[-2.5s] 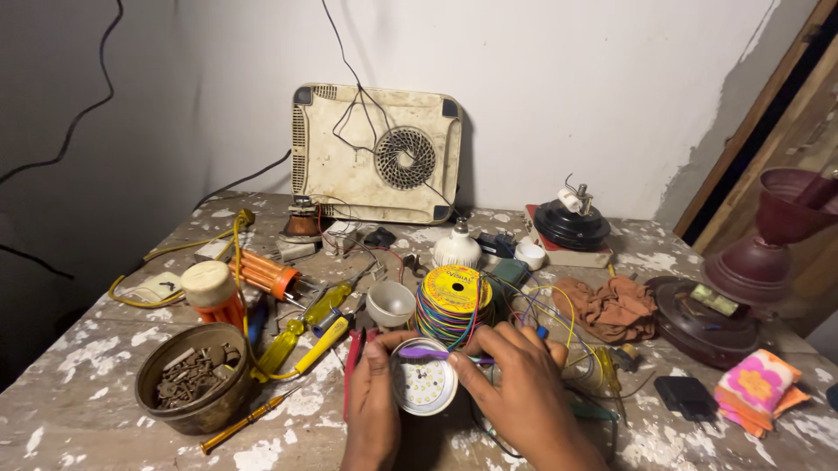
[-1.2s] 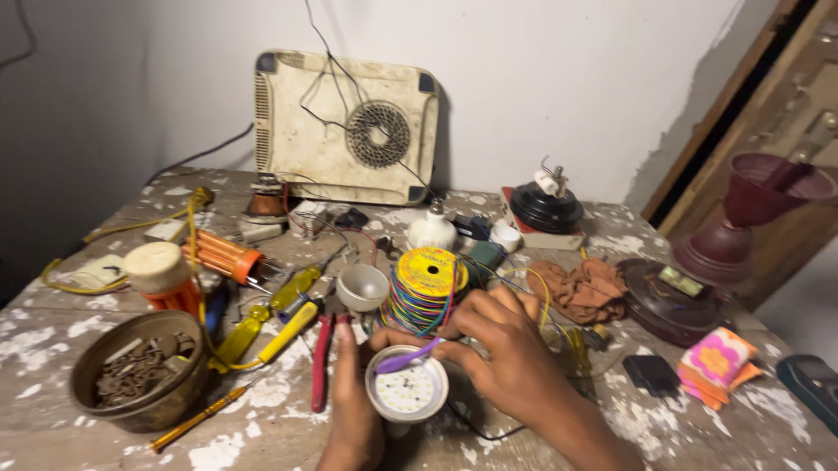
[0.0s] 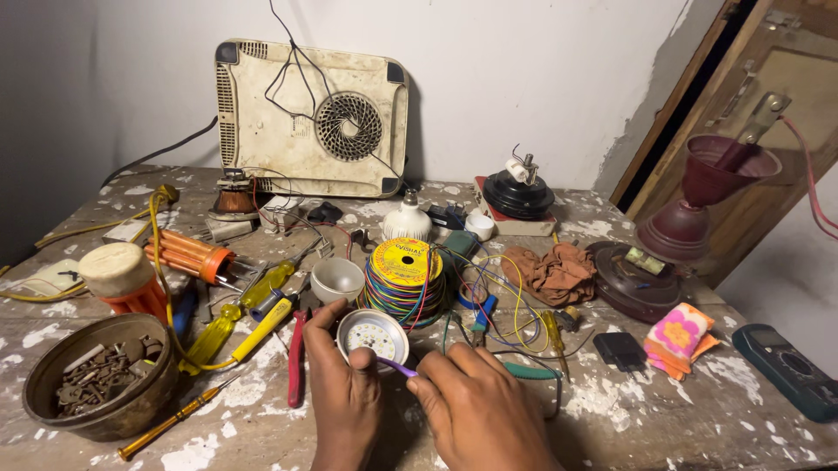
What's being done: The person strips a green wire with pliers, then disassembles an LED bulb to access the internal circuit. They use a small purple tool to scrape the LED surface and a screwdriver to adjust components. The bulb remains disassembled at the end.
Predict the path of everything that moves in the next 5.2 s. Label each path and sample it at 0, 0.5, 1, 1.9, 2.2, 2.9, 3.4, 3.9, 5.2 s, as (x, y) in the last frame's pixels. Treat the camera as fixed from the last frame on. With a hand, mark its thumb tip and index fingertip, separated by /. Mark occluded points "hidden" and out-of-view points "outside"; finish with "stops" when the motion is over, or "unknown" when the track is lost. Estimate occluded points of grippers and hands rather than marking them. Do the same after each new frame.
open white LED bulb body: (372, 340) (392, 331) (381, 326) (385, 326) (387, 324) (397, 330) (402, 334) (387, 324) (396, 331)
purple toothbrush: (406, 372) (416, 350) (421, 349) (422, 354) (436, 343) (431, 346) (426, 334) (442, 333) (464, 335)
left hand: (365, 345)/(338, 306) (394, 344)/(361, 297) (405, 353)/(352, 295) (409, 353)/(354, 299) (412, 355)/(354, 298) (419, 365)/(368, 304) (422, 369)/(354, 297) (404, 355)/(337, 291) (412, 359)/(373, 304)
right hand: (414, 382)/(429, 380) (423, 360)/(431, 354) (432, 357)/(433, 354) (439, 371)/(441, 356) (452, 361)/(454, 346) (444, 361)/(450, 349) (445, 356)/(444, 344) (464, 357)/(463, 343) (481, 347)/(483, 329)

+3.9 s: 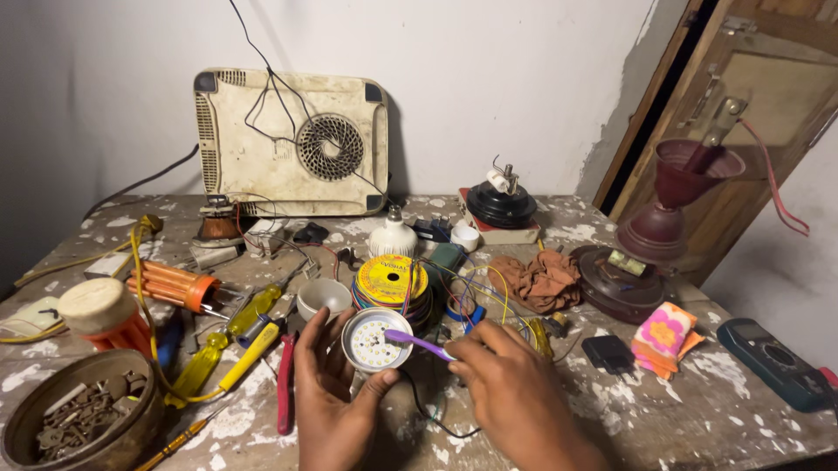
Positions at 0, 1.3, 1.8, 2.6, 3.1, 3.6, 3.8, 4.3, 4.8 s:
open white LED bulb body: (377, 341) (386, 348) (369, 345) (363, 347) (367, 357) (346, 350) (336, 344) (351, 338) (361, 346)
purple toothbrush: (432, 348) (454, 348) (540, 334) (485, 322) hidden hidden hidden hidden (445, 382)
small translucent yellow screwdriver: (542, 343) (542, 343) (542, 343) (543, 333) (543, 328) (563, 284) (550, 281) (460, 251) (395, 253)
left hand: (395, 372)/(325, 312) (404, 376)/(362, 323) (384, 373)/(343, 329) (379, 371)/(338, 338) (389, 375)/(328, 332) (356, 358)/(324, 300) (354, 349)/(323, 296) (356, 340)/(325, 297) (380, 374)/(346, 313)
right hand: (455, 370)/(453, 356) (472, 359)/(473, 341) (549, 352)/(558, 335) (498, 347)/(503, 326) (526, 345)/(546, 342) (502, 310)/(524, 292) (471, 307)/(492, 297) (407, 306)/(423, 296) (405, 284)/(403, 236)

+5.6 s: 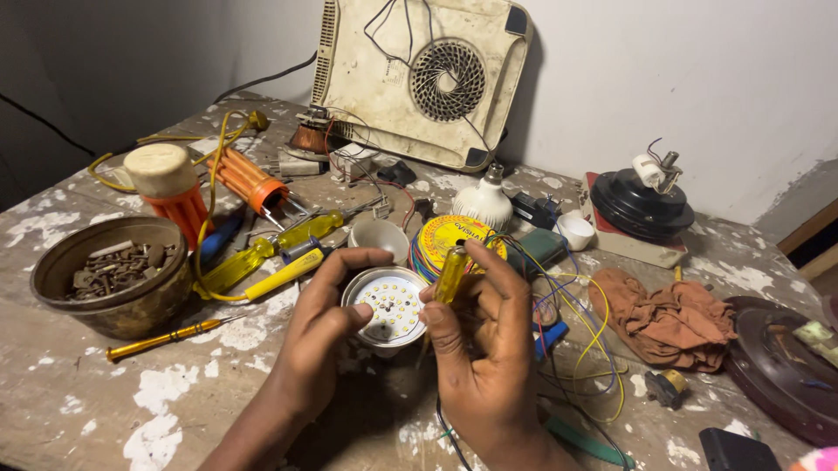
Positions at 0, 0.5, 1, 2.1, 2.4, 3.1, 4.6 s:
open white LED bulb body: (389, 307) (390, 342) (406, 326) (415, 320) (431, 330) (445, 326) (447, 326)
small translucent yellow screwdriver: (444, 290) (446, 310) (472, 290) (483, 280) (530, 274) (524, 286) (518, 284)
left hand: (364, 311)/(387, 259) (360, 314)/(396, 290) (369, 290)/(417, 274) (416, 258)/(449, 284) (423, 269)/(462, 295) (417, 291)/(463, 282) (423, 374)/(466, 292)
right hand: (433, 309)/(472, 248) (439, 329)/(478, 271) (468, 304)/(507, 252) (479, 300)/(516, 239) (521, 284)/(580, 232) (520, 288)/(581, 241) (514, 289)/(583, 254)

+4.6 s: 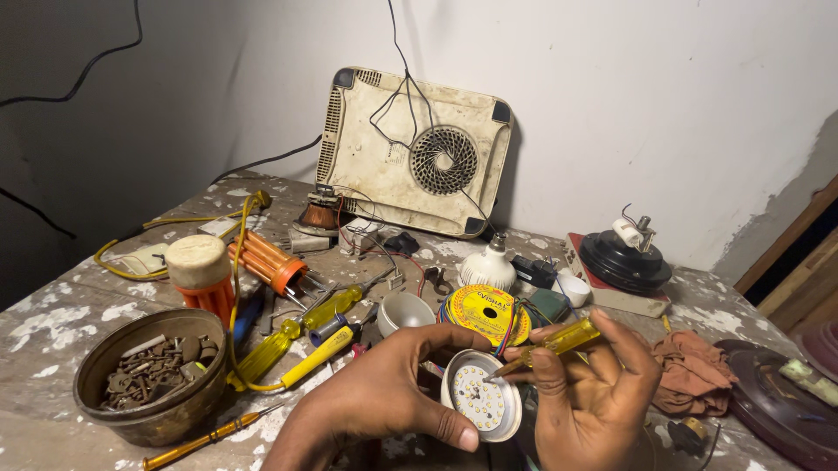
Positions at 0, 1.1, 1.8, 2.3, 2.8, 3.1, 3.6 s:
small translucent yellow screwdriver: (547, 348) (533, 337) (529, 335) (525, 340) (526, 341) (520, 336) (514, 345)
left hand: (470, 449)/(490, 358) (464, 448)/(485, 359) (462, 444)/(481, 359) (464, 446)/(483, 364) (459, 440)/(476, 359) (456, 437)/(473, 361) (464, 447)/(485, 367)
right hand: (543, 352)/(602, 316) (541, 345)/(572, 306) (533, 347)/(562, 310) (523, 356)/(554, 319) (521, 344)/(555, 311) (528, 343)/(548, 304) (514, 350)/(533, 316)

